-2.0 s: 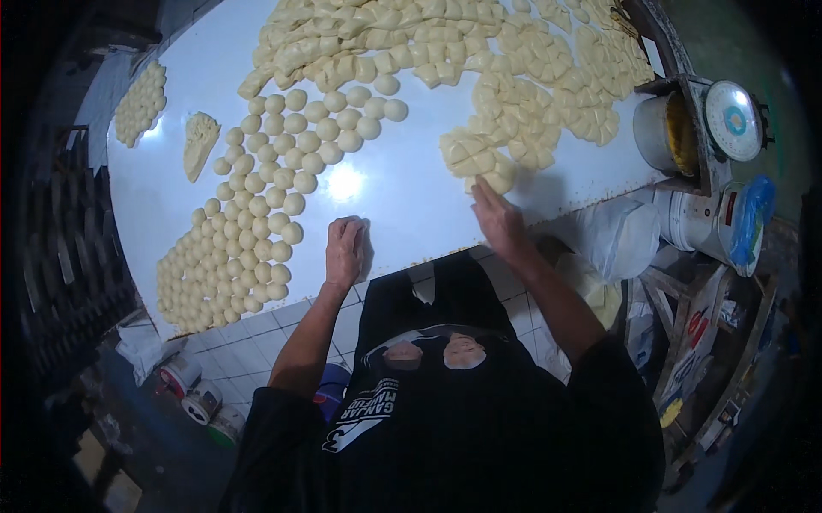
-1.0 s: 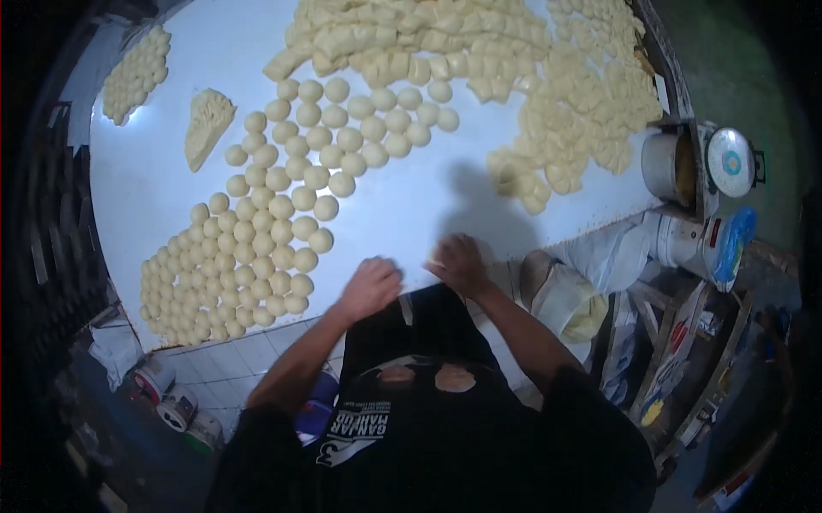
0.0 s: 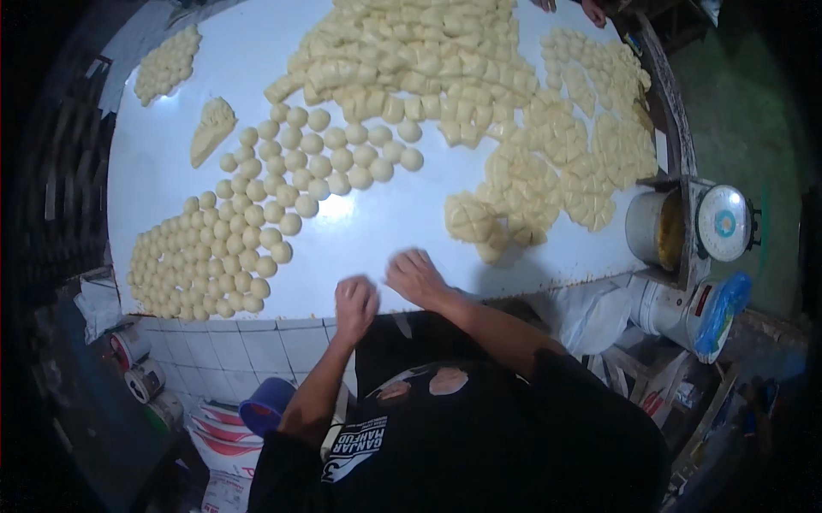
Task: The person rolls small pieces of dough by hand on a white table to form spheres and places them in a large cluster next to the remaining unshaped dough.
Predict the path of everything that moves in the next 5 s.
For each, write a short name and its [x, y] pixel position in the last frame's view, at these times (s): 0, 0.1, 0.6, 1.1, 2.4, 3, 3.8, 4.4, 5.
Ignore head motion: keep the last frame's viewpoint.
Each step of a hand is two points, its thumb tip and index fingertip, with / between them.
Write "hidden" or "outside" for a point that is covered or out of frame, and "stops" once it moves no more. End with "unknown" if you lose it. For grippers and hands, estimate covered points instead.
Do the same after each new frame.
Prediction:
small dough ball: hidden hidden hidden hidden hidden hidden [404, 257] [391, 230] [376, 199]
left hand: [377, 291]/[371, 286] [354, 281]/[349, 275] [380, 253]/[372, 246] [346, 286]/[346, 273] [364, 277]/[358, 270] [374, 285]/[372, 280] [400, 296]/[383, 257] [361, 314]/[352, 291] [359, 280]/[356, 259]
right hand: [389, 281]/[391, 272] [411, 264]/[411, 256] [390, 247]/[394, 237] [231, 117]/[233, 108] [418, 266]/[422, 254] [421, 267]/[424, 248] [395, 255]/[400, 242] [394, 249]/[402, 238] [373, 219]/[384, 195]

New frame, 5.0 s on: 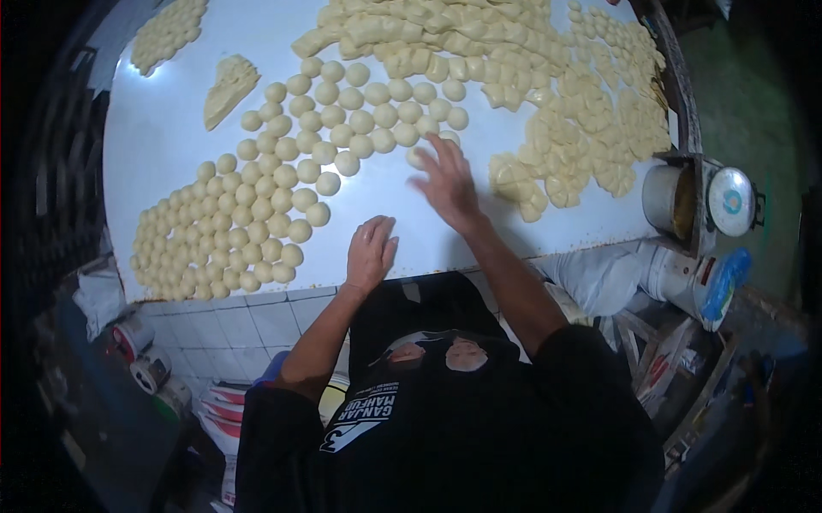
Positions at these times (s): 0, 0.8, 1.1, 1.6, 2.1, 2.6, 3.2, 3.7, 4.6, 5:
small dough ball: hidden [521, 190] [563, 263] [534, 252] [498, 238] [455, 222] [460, 225] [417, 154] hidden hidden
small dough ball: hidden [515, 205] [520, 275] hidden hidden hidden hidden hidden hidden hidden
left hand: [394, 242]/[390, 221] [520, 220]/[503, 189] [499, 269]/[510, 258] [399, 206]/[386, 199] [430, 244]/[424, 237] [379, 232]/[372, 226] [401, 253]/[396, 246] [398, 248]/[396, 238] [303, 134]/[304, 138] [408, 224]/[401, 218]
right hand: [416, 178]/[429, 153] [527, 189]/[531, 175] [569, 261]/[564, 249] [427, 198]/[436, 187] [429, 226]/[439, 221] [445, 224]/[453, 212] [447, 245]/[451, 235] [406, 167]/[412, 156] [454, 259]/[463, 254] [440, 225]/[449, 221]

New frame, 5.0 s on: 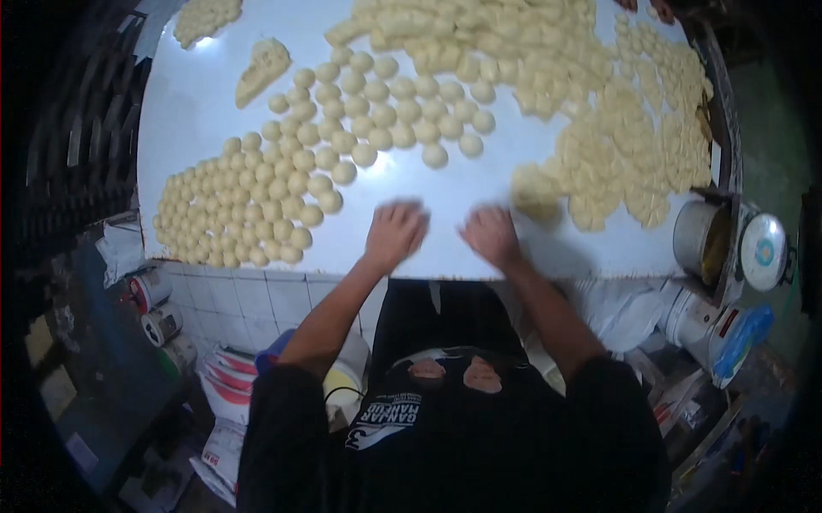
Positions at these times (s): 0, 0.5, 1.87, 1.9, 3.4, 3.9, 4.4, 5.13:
small dough ball: hidden hidden [454, 231] [455, 229] [390, 171] stops
strip of dough: [533, 190] [533, 190] [533, 190] [533, 190] [533, 190] [530, 191] [490, 250] [458, 237]
left hand: [428, 226]/[422, 218] [447, 249]/[441, 247] [459, 246]/[448, 211] [461, 247]/[445, 207] [439, 232]/[438, 210] [531, 211]/[507, 193] [392, 239]/[392, 227] [391, 231]/[392, 204]
right hand: [462, 232]/[471, 229] [458, 242]/[466, 235] [465, 199]/[469, 190] [463, 203]/[468, 192] [496, 267]/[501, 260] [539, 207]/[547, 194] [561, 258]/[562, 253] [611, 248]/[629, 240]

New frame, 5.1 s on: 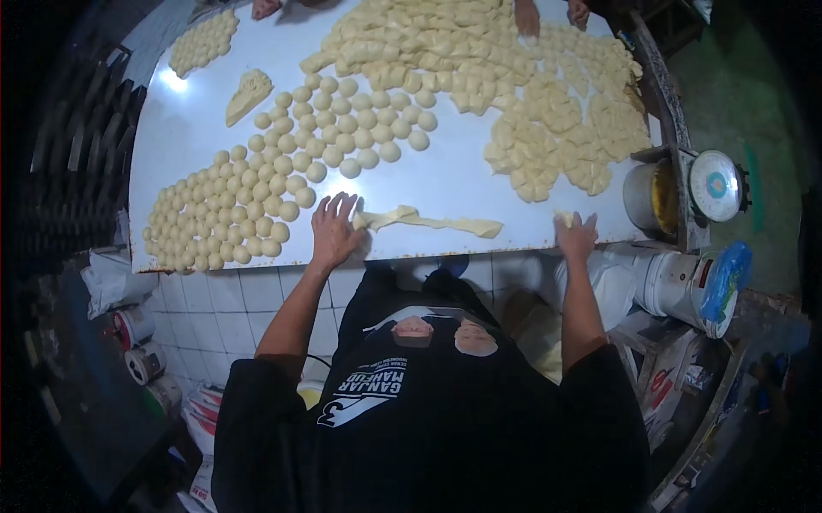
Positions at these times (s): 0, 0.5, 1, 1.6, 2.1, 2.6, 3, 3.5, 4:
strip of dough: [421, 221] [378, 213] [397, 207] [364, 227] hidden hidden hidden hidden hidden
tapered dough piece: hidden [562, 223] [475, 173] stops
left hand: [361, 219]/[360, 194] [431, 228]/[438, 215] [363, 238]/[348, 208] [372, 231]/[371, 214] [404, 230]/[401, 222] [384, 239]/[383, 228] [409, 225]/[406, 216] [394, 233]/[388, 228] [407, 219]/[399, 214]
right hand: [572, 221]/[588, 211] [558, 229]/[554, 219] [478, 188]/[482, 170] [457, 227]/[460, 215] [413, 212]/[427, 208] [420, 224]/[432, 216] [423, 207]/[437, 199] [428, 228]/[436, 218] [419, 218]/[427, 208]

